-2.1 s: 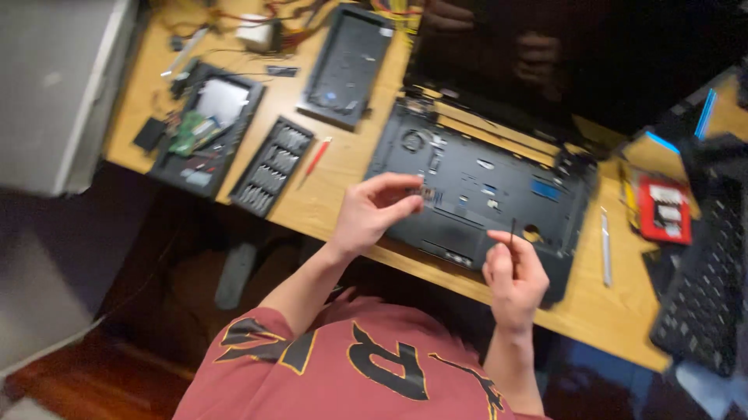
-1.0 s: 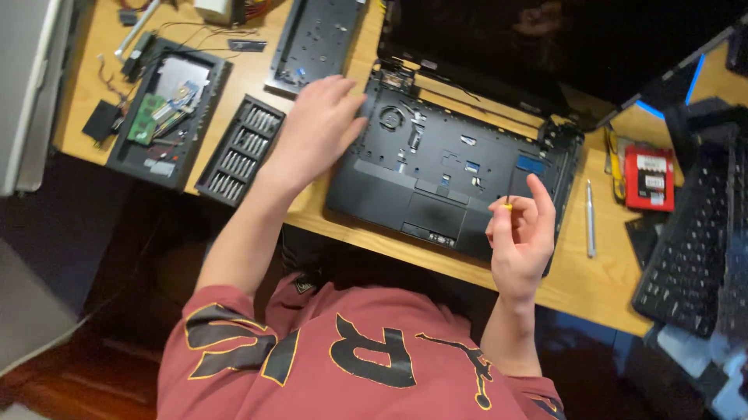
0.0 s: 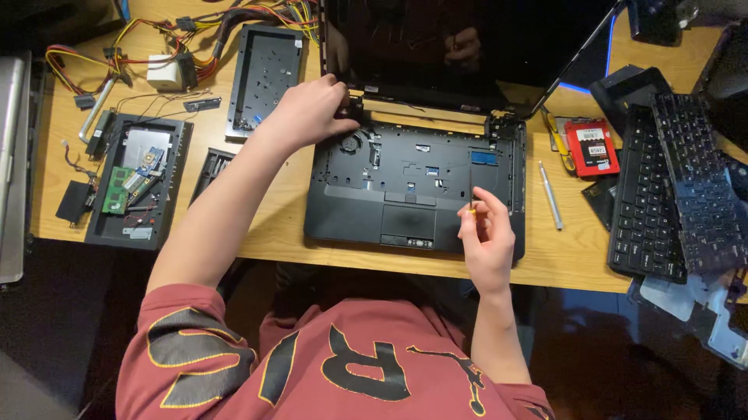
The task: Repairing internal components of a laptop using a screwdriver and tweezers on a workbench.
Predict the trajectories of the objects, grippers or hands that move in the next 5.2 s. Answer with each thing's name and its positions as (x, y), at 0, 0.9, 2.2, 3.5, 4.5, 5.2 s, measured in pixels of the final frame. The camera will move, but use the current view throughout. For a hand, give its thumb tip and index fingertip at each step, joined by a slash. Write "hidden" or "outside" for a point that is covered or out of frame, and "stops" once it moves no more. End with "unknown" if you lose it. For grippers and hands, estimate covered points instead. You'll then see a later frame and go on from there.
yellow-handled screwdriver: (471, 211) (437, 197) (481, 233) (505, 234) (489, 229) (491, 215)
narrow blue circuit board: hidden hidden (454, 244) (436, 240) hidden hidden
left hand: (352, 124)/(338, 106) (378, 136)/(377, 113) (450, 254)/(456, 246) (423, 227)/(433, 228) (417, 211)/(428, 195) (406, 209)/(406, 198)
right hand: (464, 215)/(477, 191) (435, 206)/(425, 191) (468, 245)/(470, 243) (494, 236)/(497, 220) (481, 228)/(484, 212) (486, 216)/(483, 203)

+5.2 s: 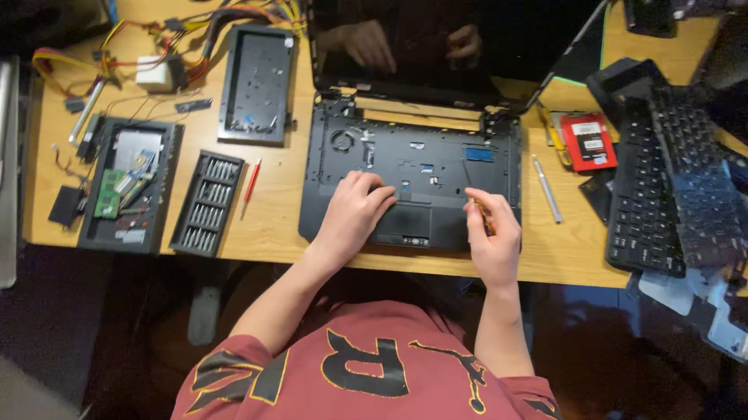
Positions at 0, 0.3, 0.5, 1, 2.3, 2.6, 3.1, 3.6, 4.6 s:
yellow-handled screwdriver: (476, 205) (461, 209) (454, 217) (438, 238) (447, 257) (446, 257) (445, 261) (446, 264) hidden
narrow blue circuit board: hidden hidden (414, 222) (427, 241) (401, 224) (398, 231) (398, 237) (396, 241) hidden
left hand: (392, 203)/(391, 192) (379, 197)/(378, 180) (401, 225)/(401, 214) (418, 260)/(435, 232) (393, 243)/(407, 202) (389, 250)/(406, 209) (389, 258)/(408, 214) (387, 262)/(404, 218) (206, 212)/(157, 197)
right hand: (471, 207)/(468, 194) (460, 214)/(451, 205) (427, 233)/(420, 226) (436, 242)/(430, 239) (426, 248)/(427, 234) (430, 254)/(428, 239) (430, 255)/(429, 241) (427, 262)/(427, 247) (394, 248)/(388, 243)

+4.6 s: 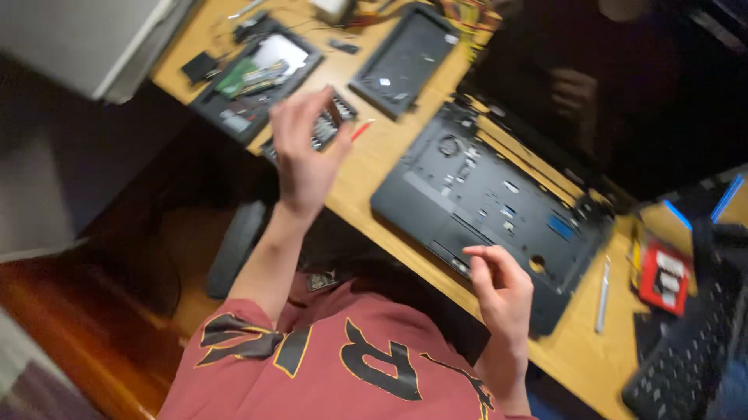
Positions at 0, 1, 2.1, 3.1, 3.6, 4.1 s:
yellow-handled screwdriver: hidden (520, 261) (641, 274) (609, 310) (591, 335) (586, 350)
left hand: (347, 131)/(327, 95) (445, 166)/(469, 127) (581, 273)/(610, 253) (548, 339)/(594, 321) (560, 342)/(605, 324) (566, 338)/(580, 325)
right hand: (472, 262)/(468, 254) (513, 264)/(520, 236) (651, 279)/(650, 278) (614, 319)/(612, 313) (592, 349)/(592, 343) (585, 357)/(589, 351)

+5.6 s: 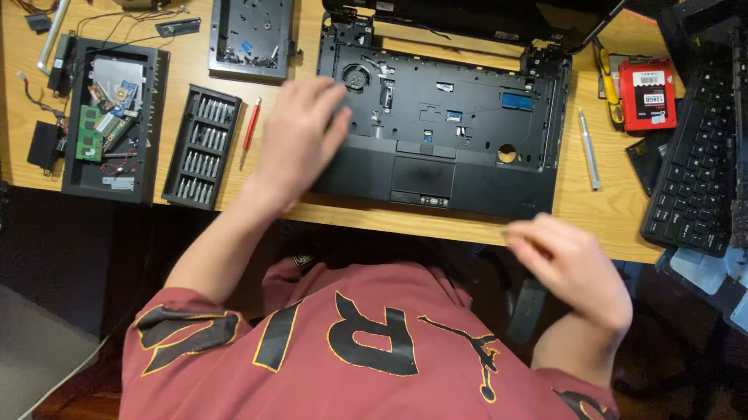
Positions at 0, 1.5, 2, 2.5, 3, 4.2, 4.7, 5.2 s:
yellow-handled screwdriver: hidden outside (253, 42) (273, 23) (269, 18) (447, 5) (434, 7) (438, 9)
left hand: (351, 116)/(346, 91) (335, 141)/(327, 115) (333, 140)/(328, 120) (332, 140)/(313, 98) (345, 144)/(305, 88) (353, 44)/(349, 24) (358, 37)/(354, 25) (357, 48)/(354, 28)
right hand: (509, 239)/(510, 228) (297, 10)/outside (261, 60)/(266, 29) (270, 41)/(285, 25) (266, 35)/(283, 25) (448, 2)/outside (440, 4)/outside (438, 7)/outside

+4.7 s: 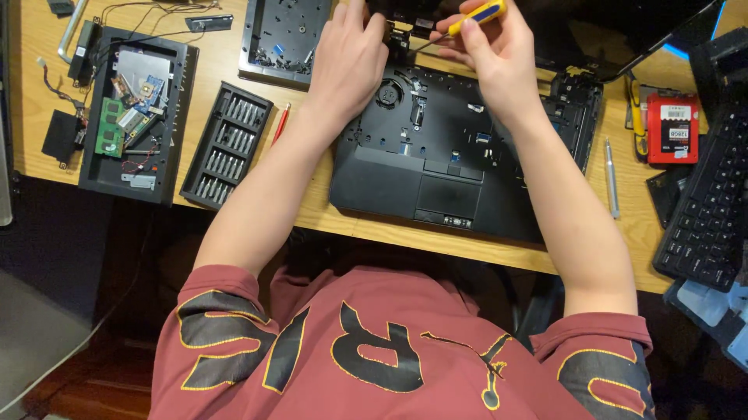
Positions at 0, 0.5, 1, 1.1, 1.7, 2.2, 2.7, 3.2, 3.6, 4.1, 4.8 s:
yellow-handled screwdriver: (463, 24) (467, 28) (473, 28) (469, 39) (475, 48) (458, 107) (512, 73) (499, 69) (468, 136) (496, 57) (560, 93)
left hand: (378, 46)/(376, 33) (377, 57)/(376, 37) (376, 52)/(372, 28) (377, 50)/(372, 25) (381, 48)/(374, 30) (382, 43)/(374, 29) (392, 55)/(392, 40) (426, 81)/(436, 73) (427, 80)/(435, 70) (427, 81)/(436, 70) (447, 83)/(448, 75)
right hand: (469, 23)/(466, 10) (468, 26)/(468, 17) (482, 19)/(480, 13) (475, 35)/(474, 27) (477, 51)/(477, 40) (448, 108)/(448, 88) (508, 82)/(508, 64) (493, 81)/(495, 62) (476, 136)/(466, 119) (489, 64)/(493, 50) (554, 95)/(560, 82)

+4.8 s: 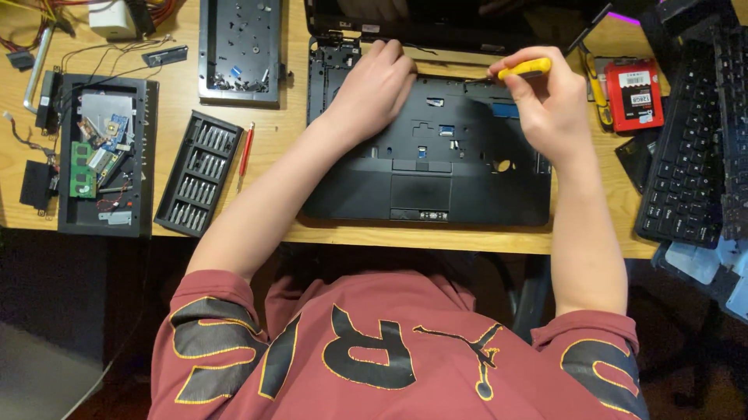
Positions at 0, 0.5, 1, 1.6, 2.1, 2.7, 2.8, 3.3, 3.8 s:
yellow-handled screwdriver: (512, 71) (497, 81) (532, 79) (622, 90) (494, 115) (378, 68) (379, 67) (382, 64) (397, 59)
left hand: (407, 78)/(406, 71) (442, 72)/(438, 66) (441, 72)/(435, 68) (426, 78)/(427, 64) (342, 71)/(345, 46) (329, 52)/(325, 36) (329, 51)/(327, 35) (303, 58)/(307, 34) (327, 203)/(304, 159)
right hand: (507, 74)/(510, 60) (490, 84)/(492, 68) (527, 81)/(533, 71) (592, 99)/(601, 91) (489, 120)/(481, 102) (397, 80)/(388, 58) (394, 78)/(388, 56) (393, 76)/(383, 59) (404, 73)/(390, 62)

